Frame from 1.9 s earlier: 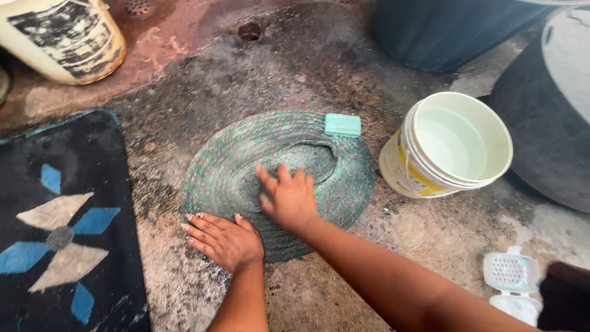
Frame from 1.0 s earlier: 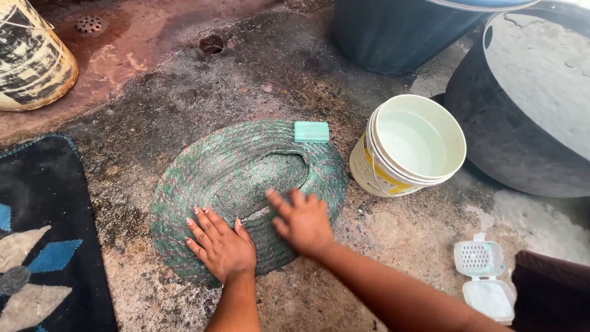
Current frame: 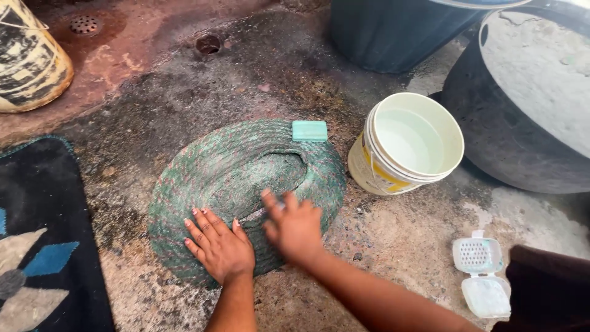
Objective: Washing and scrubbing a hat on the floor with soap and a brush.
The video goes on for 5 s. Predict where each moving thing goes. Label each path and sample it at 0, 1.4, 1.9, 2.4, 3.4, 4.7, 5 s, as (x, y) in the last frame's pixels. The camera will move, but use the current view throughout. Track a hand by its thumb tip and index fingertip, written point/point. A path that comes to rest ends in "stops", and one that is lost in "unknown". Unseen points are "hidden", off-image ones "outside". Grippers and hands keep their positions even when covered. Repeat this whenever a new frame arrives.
green woven oval hat: (245, 197) (245, 197) (245, 197) (245, 197) (245, 197) (240, 190) (230, 194)
black scrub brush with green bristles: hidden hidden (221, 196) (243, 185) (356, 208) (356, 200) (356, 200)
left hand: (234, 220)/(202, 208) (232, 223)/(201, 210) (234, 230)/(207, 217) (230, 209)/(212, 196) (268, 181)/(253, 158) (284, 185)/(256, 166) (285, 193)/(261, 169)
right hand: (269, 225)/(266, 193) (242, 202)/(229, 174) (215, 223)/(205, 195) (233, 210)/(225, 177) (315, 194)/(314, 163) (295, 161)/(300, 153) (275, 160)/(283, 159)

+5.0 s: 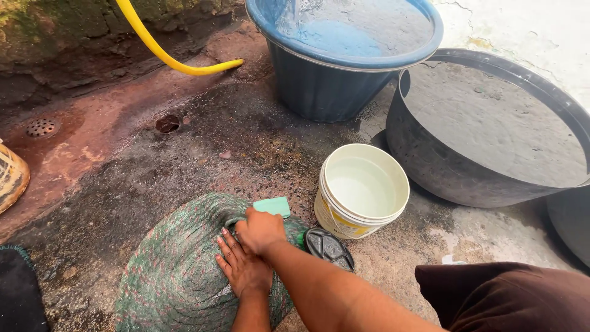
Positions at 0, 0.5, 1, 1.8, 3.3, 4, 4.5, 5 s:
green woven oval hat: (203, 267) (202, 273) (203, 272) (204, 286) (182, 110) (218, 225) stops
left hand: (262, 252)/(234, 232) (270, 264)/(237, 242) (266, 268)/(241, 244) (251, 258)/(235, 248) (159, 64)/(117, 71) (225, 285)/(198, 294) outside (262, 298)/(233, 288)
right hand: (245, 221)/(254, 217) (230, 238)/(257, 213) (231, 238)/(270, 228) (236, 244)/(265, 237) (117, 65)/(137, 60) (208, 318)/(209, 307) (216, 329)/(213, 318) (216, 288)/(218, 263)

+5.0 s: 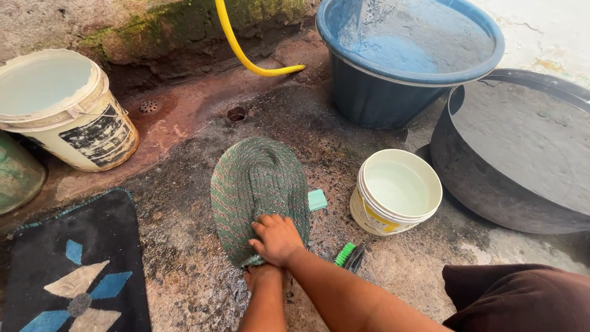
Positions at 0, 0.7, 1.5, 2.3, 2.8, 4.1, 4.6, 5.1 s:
mint green soap bar: (316, 199) (316, 199) (316, 199) (316, 199) (316, 199) hidden (317, 204) (308, 172)
left hand: (286, 270)/(263, 257) (274, 242)/(259, 231) (277, 253)/(256, 243) (279, 256)/(262, 238) (286, 221)/(274, 203) (305, 218)/(288, 199) (305, 216)/(288, 198) (304, 221)/(289, 204)
right hand: (251, 244)/(255, 227) (277, 245)/(292, 230) (295, 250)/(313, 240) (281, 259)/(273, 231) (289, 222)/(290, 195) (308, 192)/(311, 186) (324, 199)/(324, 194) (315, 171)/(312, 167)

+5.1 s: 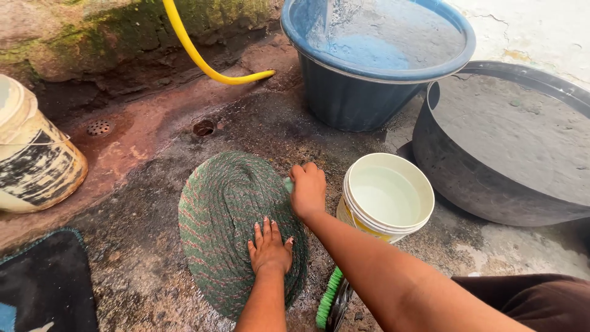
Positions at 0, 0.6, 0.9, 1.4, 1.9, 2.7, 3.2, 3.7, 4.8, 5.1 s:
mint green soap bar: (289, 185) (257, 237) (285, 222) (285, 220) (235, 231) (201, 203) (211, 170) (235, 167) (277, 217) (265, 246)
left hand: (290, 238)/(271, 221) (263, 264)/(242, 244) (267, 265)/(246, 246) (265, 270)/(239, 257) (240, 264)/(219, 247) (241, 261)/(211, 252) (247, 268)/(218, 261) (248, 267)/(222, 255) (239, 259)/(213, 247) (240, 261)/(214, 249)
right hand: (297, 183)/(293, 179) (257, 256)/(247, 236) (284, 236)/(277, 216) (282, 234)/(279, 213) (243, 247)/(225, 232) (209, 217)/(189, 208) (212, 184)/(200, 174) (236, 181)/(226, 171) (271, 236)/(264, 217) (265, 262)/(255, 244)

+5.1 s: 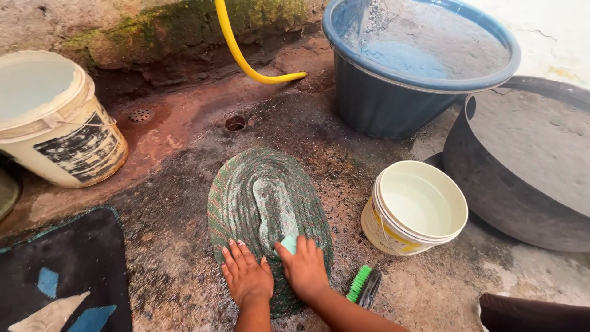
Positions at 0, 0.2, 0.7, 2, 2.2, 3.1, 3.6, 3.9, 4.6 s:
mint green soap bar: (289, 244) (297, 243) (276, 245) (280, 195) (279, 213) (333, 233) (341, 237) stops
black scrub brush with green bristles: (364, 287) (364, 287) (364, 287) (364, 287) (364, 287) (364, 287) (352, 313) (349, 310) (312, 274)
left hand: (262, 257)/(238, 243) (264, 262)/(238, 248) (267, 262)/(244, 245) (253, 219)/(241, 202) (254, 222)/(241, 206) (279, 255)/(254, 241) (282, 258)/(256, 244) (320, 266)/(286, 254) (303, 269)/(282, 255)
right hand: (287, 260)/(278, 241) (292, 259)/(288, 238) (272, 263)/(269, 242) (276, 208)/(273, 193) (276, 228)/(271, 212) (336, 252)/(346, 222) (347, 284)/(355, 263) (336, 282)/(350, 263) (307, 238)/(300, 216)

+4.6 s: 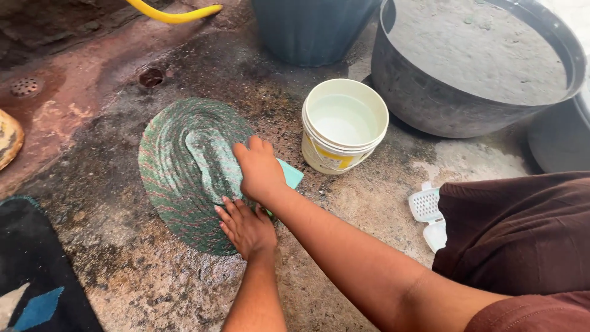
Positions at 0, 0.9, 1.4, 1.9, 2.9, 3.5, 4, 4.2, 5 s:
black scrub brush with green bristles: (265, 208) (234, 212) (245, 200) (245, 200) (245, 200) (245, 200) (245, 200) (245, 200) (251, 200)
left hand: (257, 207)/(235, 199) (214, 228)/(200, 207) (291, 114)/(292, 96) (330, 110)/(326, 108) (316, 87)/(326, 86) (249, 86)/(262, 82) (198, 151)/(209, 143) (193, 159)/(196, 153) (227, 198)/(220, 197)
right hand: (252, 176)/(241, 156) (242, 206)/(223, 188) (302, 117)/(301, 101) (330, 122)/(332, 116) (342, 90)/(338, 90) (279, 82)/(275, 83) (214, 143)/(210, 143) (198, 156)/(192, 155) (232, 197)/(235, 188)

